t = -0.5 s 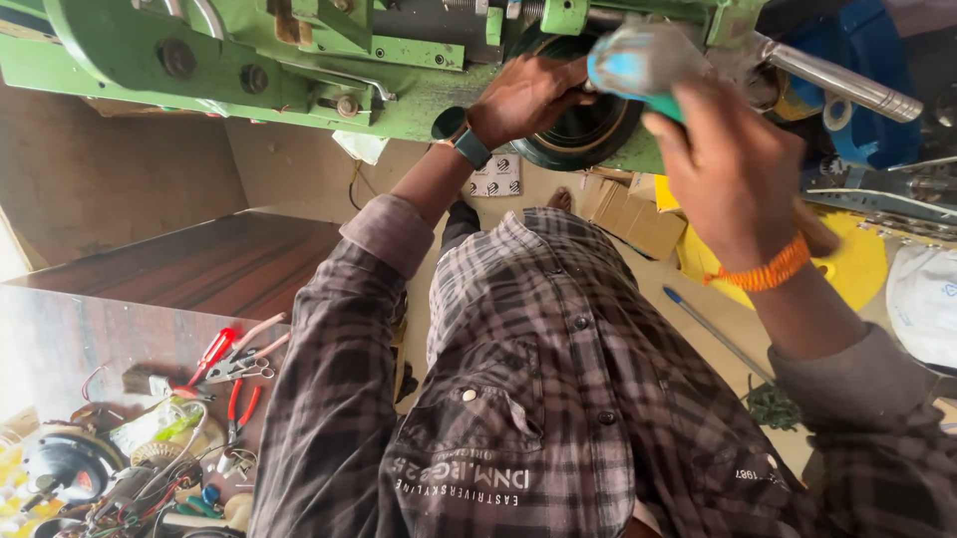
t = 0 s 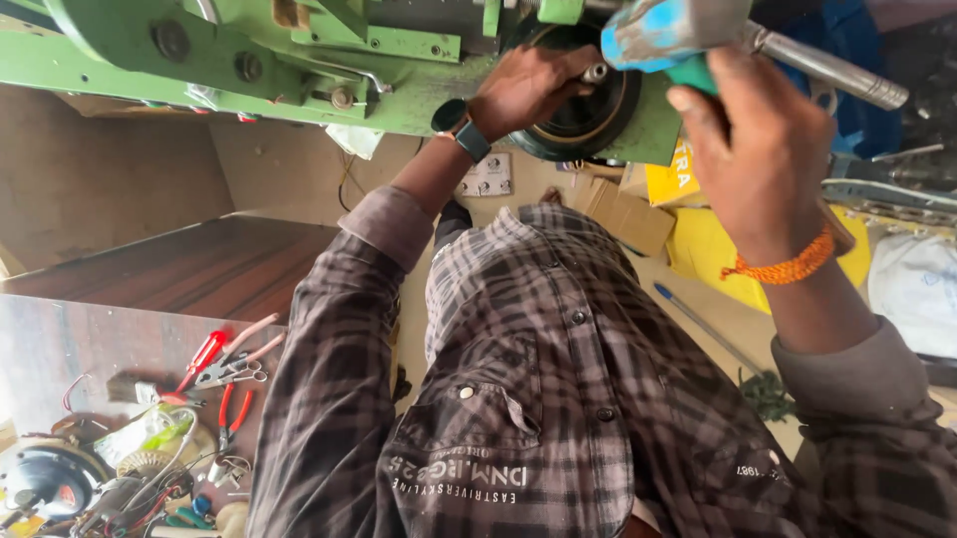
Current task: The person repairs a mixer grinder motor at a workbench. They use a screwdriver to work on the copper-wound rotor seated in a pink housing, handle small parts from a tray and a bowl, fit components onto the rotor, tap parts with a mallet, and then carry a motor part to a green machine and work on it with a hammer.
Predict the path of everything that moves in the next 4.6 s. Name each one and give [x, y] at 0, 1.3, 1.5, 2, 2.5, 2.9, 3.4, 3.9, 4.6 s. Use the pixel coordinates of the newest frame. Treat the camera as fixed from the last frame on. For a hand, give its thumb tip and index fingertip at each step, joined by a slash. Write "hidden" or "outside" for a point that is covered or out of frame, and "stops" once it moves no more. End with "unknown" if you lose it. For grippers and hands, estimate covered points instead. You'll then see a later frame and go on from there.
blue-headed hammer with wooden handle: [703, 82] [695, 79] [666, 103] [702, 200] [669, 198] [660, 227] [703, 234] [488, 179] [212, 350]
short metal tube punch: [595, 72] [599, 74] [578, 63] [521, 30] [387, 70] [340, 58] [490, 166] [503, 206] [518, 254]
left hand: [586, 82]/[602, 46] [590, 87]/[602, 49] [591, 92]/[601, 54] [535, 50]/[519, 21] [379, 42]/[347, 46] [339, 43]/[299, 31] [493, 155]/[503, 144] [520, 217]/[498, 181] [232, 343]/[245, 341]
right hand: [676, 93]/[700, 56] [661, 87]/[692, 54] [651, 100]/[677, 67] [690, 205]/[687, 206] [664, 202]/[659, 203] [655, 227]/[651, 236] [687, 240]/[686, 235] [465, 167]/[456, 159] [512, 246]/[505, 242]

